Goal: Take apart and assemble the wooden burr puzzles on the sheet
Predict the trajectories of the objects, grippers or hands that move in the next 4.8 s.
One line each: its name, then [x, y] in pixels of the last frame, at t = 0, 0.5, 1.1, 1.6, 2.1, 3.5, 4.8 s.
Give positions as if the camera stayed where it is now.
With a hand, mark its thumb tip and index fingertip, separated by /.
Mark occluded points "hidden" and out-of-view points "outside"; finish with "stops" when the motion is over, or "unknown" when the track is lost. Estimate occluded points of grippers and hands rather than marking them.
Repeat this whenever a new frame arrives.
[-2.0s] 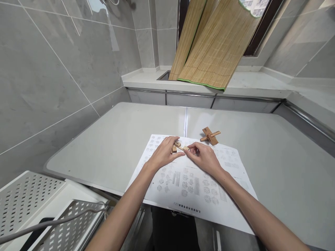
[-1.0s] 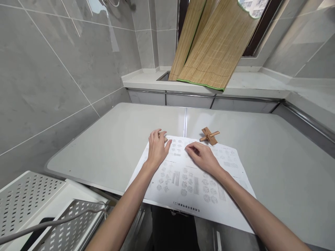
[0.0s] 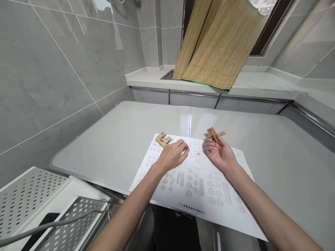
brown wooden slat with closed slot: [214, 136] [204, 134] [196, 148] [192, 145] [191, 146] [193, 148] [186, 139]
brown notched wooden slat: hidden hidden hidden hidden hidden [191, 145] [181, 139]
left hand: [187, 150]/[188, 151] [186, 145]/[184, 144] [201, 165]/[200, 139] [201, 160]/[191, 136] [200, 160]/[190, 137] [203, 164]/[190, 140] [178, 131]/[192, 138]
right hand: [214, 133]/[211, 137] [205, 137]/[212, 149] [201, 152]/[216, 161] [198, 143]/[197, 146] [197, 144]/[194, 146] [199, 143]/[197, 145] [194, 149]/[196, 153]

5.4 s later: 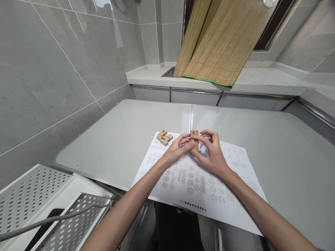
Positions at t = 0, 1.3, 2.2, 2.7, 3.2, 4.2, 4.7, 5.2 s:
brown wooden slat with closed slot: [195, 140] [196, 141] [192, 140] [184, 136] [183, 148] stops
brown notched wooden slat: [194, 138] [197, 139] [203, 144] [206, 138] [199, 139] [197, 143] [195, 143] [193, 142]
left hand: [194, 142]/[194, 136] [195, 140]/[199, 140] [194, 142]/[194, 141] [186, 134]/[185, 139] [184, 144]/[179, 134] [173, 138]/[169, 131] [172, 138]/[168, 130] [175, 141]/[175, 137]
right hand: [192, 149]/[191, 138] [198, 146]/[194, 141] [196, 147]/[193, 143] [202, 139]/[203, 146] [200, 143]/[200, 140] [199, 145]/[198, 142] [196, 145]/[197, 142] [187, 159]/[183, 145]

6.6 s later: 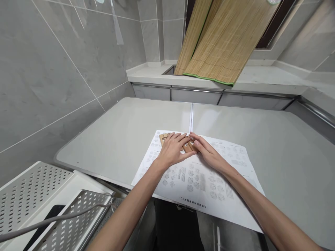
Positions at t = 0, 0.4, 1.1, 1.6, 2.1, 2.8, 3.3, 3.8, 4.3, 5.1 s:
pale notched wooden block: [165, 137] [164, 138] [165, 138] [165, 138] [165, 138] [165, 138] [165, 138] [165, 138] [165, 137] [180, 158]
pale notched wooden block: [161, 139] [160, 140] [157, 139] [157, 140] [157, 140] [157, 140] [157, 140] [157, 140] [158, 138] [170, 160]
pale notched wooden block: hidden hidden hidden [161, 139] [161, 139] [161, 139] [161, 139] [161, 139] [162, 137] [176, 159]
brown wooden slat with closed slot: [186, 148] hidden hidden [170, 137] stops
brown notched wooden slat: [193, 144] [189, 140] [182, 133] stops
brown notched wooden slat: [190, 146] [184, 143] [176, 131] [176, 134] stops
left hand: [196, 153]/[193, 139] [191, 146]/[189, 137] [183, 139]/[182, 137] [190, 154]/[186, 160] [190, 152]/[184, 158] [186, 154]/[180, 159] [182, 154]/[177, 158] [182, 146]/[178, 154] [172, 143]/[165, 130] [182, 169]/[179, 148]
right hand: [195, 141]/[188, 135] [195, 141]/[189, 135] [197, 138]/[193, 138] [199, 135]/[197, 141] [201, 133]/[202, 145] [203, 134]/[213, 146] unknown

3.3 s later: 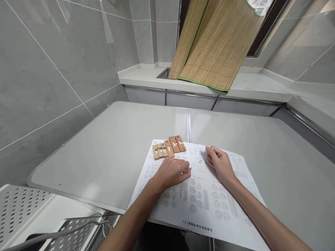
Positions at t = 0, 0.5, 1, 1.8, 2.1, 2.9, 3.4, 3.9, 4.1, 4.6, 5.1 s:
pale notched wooden block: [164, 150] [164, 150] [165, 148] [182, 173] [192, 182] [187, 172] [179, 180] [176, 182] [176, 183] [174, 179] [166, 172]
pale notched wooden block: [155, 152] [155, 152] [157, 150] [171, 176] [179, 182] [170, 177] [174, 181] [177, 187] [177, 187] [176, 185] [168, 175]
pale notched wooden block: [160, 151] [160, 151] [161, 149] [179, 176] [187, 184] [178, 173] [178, 173] [178, 173] [178, 173] [178, 173] [182, 178]
left hand: [184, 168]/[179, 174] [184, 160]/[180, 169] [173, 156]/[164, 142] [186, 187]/[182, 163] [196, 200]/[189, 167] [179, 190]/[170, 165] [182, 195]/[174, 169] [185, 205]/[177, 174] [186, 206]/[177, 174] [184, 200]/[176, 173] [177, 186]/[166, 165]

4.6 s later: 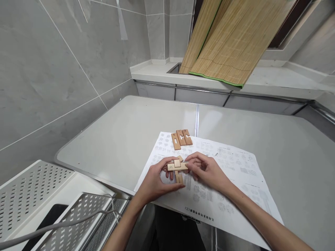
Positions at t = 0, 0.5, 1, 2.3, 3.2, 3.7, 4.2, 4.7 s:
pale notched wooden block: [177, 167] [170, 160] [175, 164] [178, 173] [220, 144] [244, 150] stops
pale notched wooden block: [178, 173] [172, 164] [176, 169] [180, 171] hidden hidden hidden hidden
pale notched wooden block: [181, 159] [184, 166] [183, 168] [181, 176] hidden hidden hidden hidden
brown wooden slat with closed slot: [176, 142] [176, 142] [176, 142] [176, 142] [176, 142] [176, 142] [176, 142] [183, 138]
left hand: [185, 186]/[179, 162] [179, 173]/[170, 154] [182, 178]/[175, 158] [184, 185]/[182, 161] [179, 177]/[177, 160] [178, 174]/[177, 163] [181, 156]/[176, 141] [195, 144]/[190, 132]
right hand: [186, 164]/[185, 164] [185, 170]/[184, 166] [185, 173]/[184, 169] [184, 170]/[185, 177] [228, 142]/[228, 149] [251, 148]/[252, 156] [252, 190]/[246, 192] [245, 200]/[239, 204]

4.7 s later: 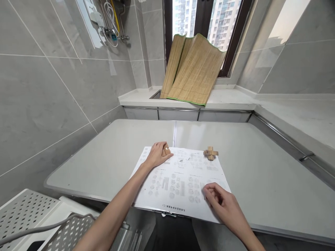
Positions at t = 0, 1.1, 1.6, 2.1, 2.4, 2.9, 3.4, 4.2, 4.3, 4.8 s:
brown wooden slat with closed slot: [164, 151] [153, 181] [152, 180] [145, 170] [141, 171] [141, 182] [137, 182] [134, 191] [135, 192] [137, 201]
brown notched wooden slat: [168, 149] [165, 179] [165, 177] [165, 177] [142, 186] [140, 197] [141, 189] [136, 194] [136, 193] [133, 197]
brown notched wooden slat: [166, 149] [159, 180] [159, 179] [157, 177] stops
left hand: [173, 155]/[168, 145] [159, 192]/[156, 172] [158, 192]/[153, 171] [144, 174]/[144, 164] [130, 166]/[146, 166] [126, 181]/[147, 175] [127, 194]/[139, 170] [128, 218]/[138, 178] [132, 218]/[137, 180] [135, 231]/[139, 183]
right hand: [204, 190]/[205, 196] [170, 190]/[168, 178] [170, 188]/[167, 176] [167, 186]/[165, 180] [148, 198]/[147, 192] [146, 207]/[144, 199] [147, 192]/[148, 193] [141, 197]/[145, 202] [142, 195]/[146, 200] [138, 199]/[139, 202]

